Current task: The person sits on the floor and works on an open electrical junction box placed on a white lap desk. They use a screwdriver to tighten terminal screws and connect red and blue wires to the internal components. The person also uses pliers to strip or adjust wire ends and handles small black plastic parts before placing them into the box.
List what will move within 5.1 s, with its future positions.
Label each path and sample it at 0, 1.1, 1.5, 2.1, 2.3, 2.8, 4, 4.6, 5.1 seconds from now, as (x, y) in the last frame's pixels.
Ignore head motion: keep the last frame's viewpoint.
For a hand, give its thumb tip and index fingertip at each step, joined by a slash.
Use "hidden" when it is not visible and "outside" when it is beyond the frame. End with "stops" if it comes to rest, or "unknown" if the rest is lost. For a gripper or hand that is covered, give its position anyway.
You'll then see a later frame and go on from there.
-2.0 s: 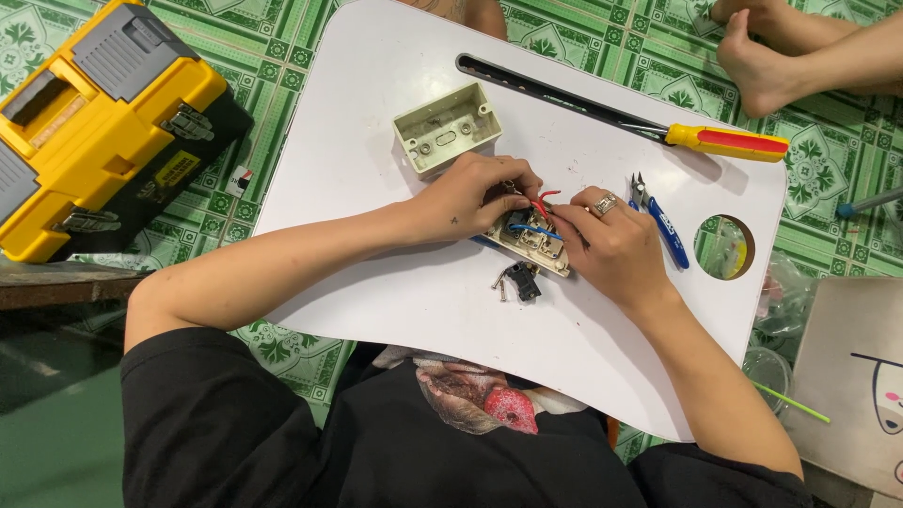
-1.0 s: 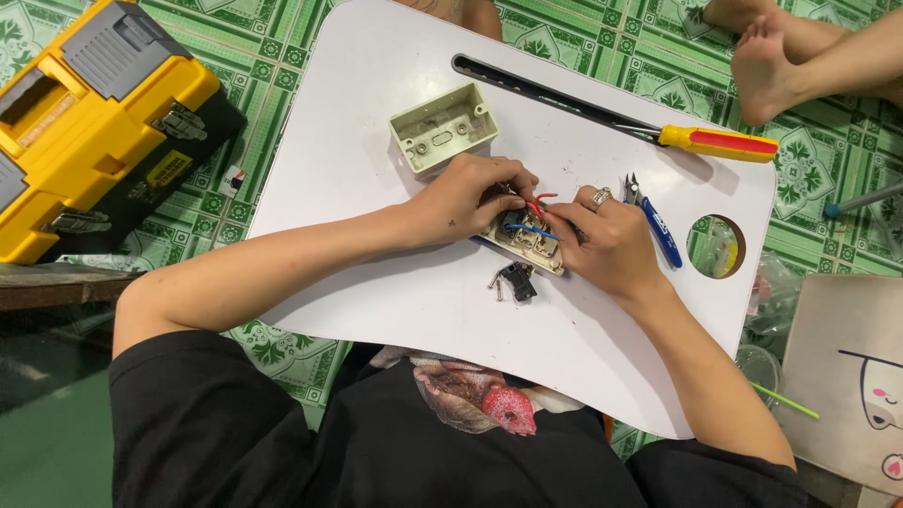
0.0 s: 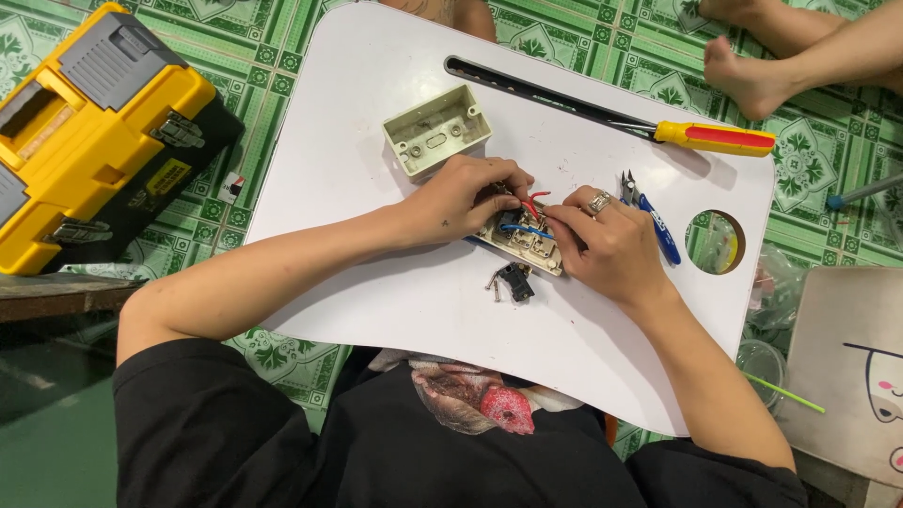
beige switch faceplate with red and blue wires: (521, 236) (518, 236) (526, 238) (546, 212) (548, 209) (545, 224) (547, 204) (541, 195) (540, 197)
small green-handled screwdriver: (556, 219) (564, 217) (586, 204) (650, 188) (627, 200) (593, 231) (581, 228) (589, 210) (599, 206)
left hand: (520, 200)/(524, 200) (516, 201)/(518, 199) (525, 231)/(524, 206) (509, 222)/(533, 185) (515, 227)/(534, 175) (520, 231)/(544, 195) (525, 211)/(545, 178) (525, 209)/(547, 175) (511, 220)/(547, 177)
right hand: (551, 210)/(554, 215) (551, 211)/(556, 213) (581, 200)/(570, 185) (677, 191)/(709, 159) (649, 204)/(686, 174) (618, 247)/(630, 234) (587, 235)/(595, 239) (602, 218)/(597, 202) (612, 206)/(606, 192)

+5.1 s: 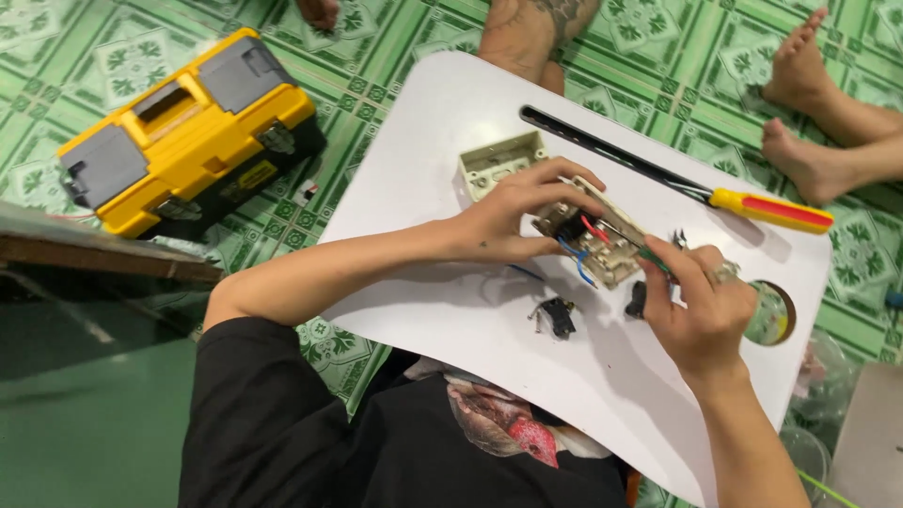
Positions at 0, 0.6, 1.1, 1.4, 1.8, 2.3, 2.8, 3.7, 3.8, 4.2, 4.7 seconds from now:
beige switch faceplate with red and blue wires: (590, 233) (602, 232) (608, 232) (605, 233) (603, 234) (604, 232) (605, 230) (575, 243) (573, 242) (575, 242) (577, 235)
small green-handled screwdriver: (643, 251) (660, 251) (663, 242) (658, 246) (661, 256) (665, 259) (650, 246) (631, 241) (630, 233) stops
black plastic switch module: (638, 299) (638, 299) (638, 299) (638, 299) (638, 299) (638, 299) (638, 299) (638, 299) (638, 299) (640, 286) (646, 267)
left hand: (558, 251)/(599, 215) (565, 237)/(604, 208) (568, 240)/(608, 206) (568, 241)/(607, 206) (564, 238)/(608, 206) (567, 241)/(604, 214) (569, 243)/(604, 211) (541, 264)/(557, 205) (537, 263)/(560, 201) (528, 259)/(556, 207) (562, 270)/(569, 256)
right hand: (656, 253)/(653, 238) (652, 272)/(646, 259) (650, 270)/(633, 258) (649, 271)/(631, 259) (655, 278)/(622, 263) (652, 278)/(627, 265) (642, 269)/(632, 256) (624, 250)/(629, 237) (629, 269)/(646, 258) (634, 308)/(638, 272) (633, 289)/(615, 260)

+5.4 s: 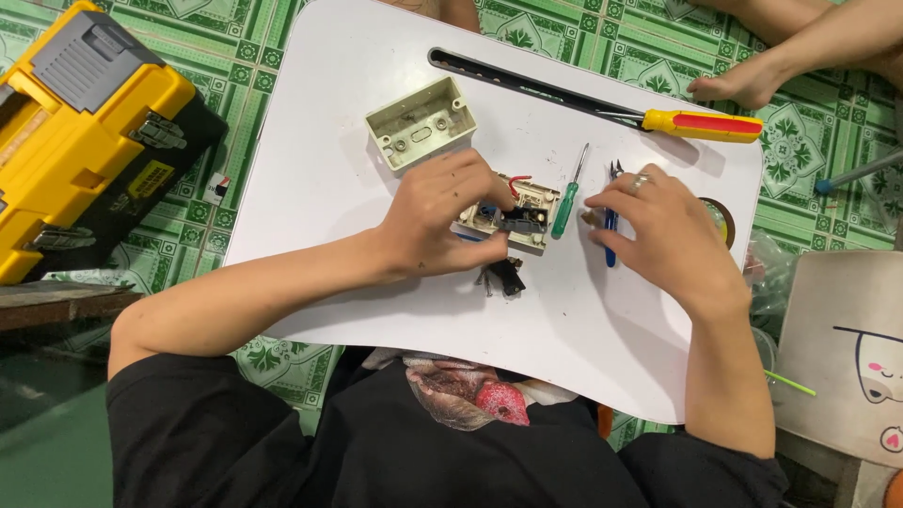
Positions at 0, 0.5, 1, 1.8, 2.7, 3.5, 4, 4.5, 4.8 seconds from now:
beige switch faceplate with red and blue wires: (508, 212) (508, 212) (508, 212) (508, 212) (508, 212) (516, 206) (529, 193) (533, 183) (534, 174)
black plastic switch module: (523, 220) (534, 230) (532, 237) (527, 241) (530, 222) (579, 190) (561, 194) (541, 209) (541, 197)
tiny metal terminal piece: (590, 216) (559, 234) (547, 231) (535, 226) hidden hidden hidden hidden hidden
left hand: (514, 219)/(512, 210) (523, 222)/(528, 213) (523, 225)/(541, 212) (521, 228)/(538, 216) (531, 235)/(536, 203) (486, 226)/(508, 184) (500, 213)/(520, 187) (516, 198)/(523, 187) (514, 200)/(517, 199)
right hand: (600, 233)/(593, 206) (562, 240)/(567, 237) (563, 229)/(554, 241) (538, 230)/(540, 235) (536, 225)/(546, 214) (576, 193)/(586, 178) (553, 207)/(575, 187) (540, 217)/(547, 197) (544, 206)/(563, 167)

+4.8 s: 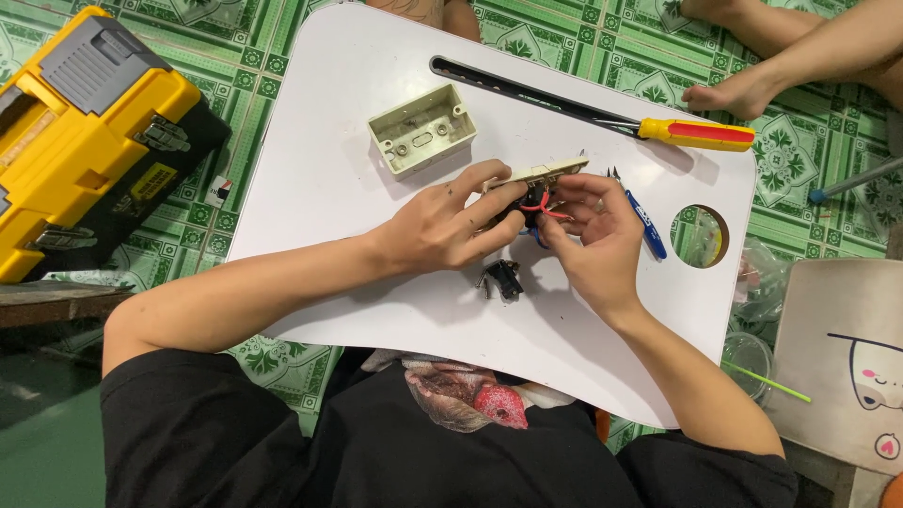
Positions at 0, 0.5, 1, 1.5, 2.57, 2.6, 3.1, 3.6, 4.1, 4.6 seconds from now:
beige switch faceplate with red and blue wires: (533, 183) (538, 176) (537, 177) (545, 193) (517, 203) stops
black plastic switch module: (539, 206) (541, 190) (545, 184) (535, 202) (513, 199) (513, 199) (511, 202) (514, 200) stops
left hand: (513, 209)/(516, 208) (514, 205)/(533, 204) (506, 214)/(529, 199) (517, 224)/(540, 179) (506, 223)/(534, 143) (505, 224)/(534, 145) (503, 227)/(529, 160) (505, 230)/(536, 149) (409, 104)/(429, 98) (401, 112)/(402, 118)
right hand: (542, 215)/(560, 177) (523, 210)/(549, 175) (532, 207)/(552, 177) (554, 216)/(569, 174) (563, 223)/(575, 160) (573, 215)/(582, 163) (571, 229)/(585, 217) (547, 254)/(548, 256) (615, 247)/(646, 237) (619, 244)/(654, 221)

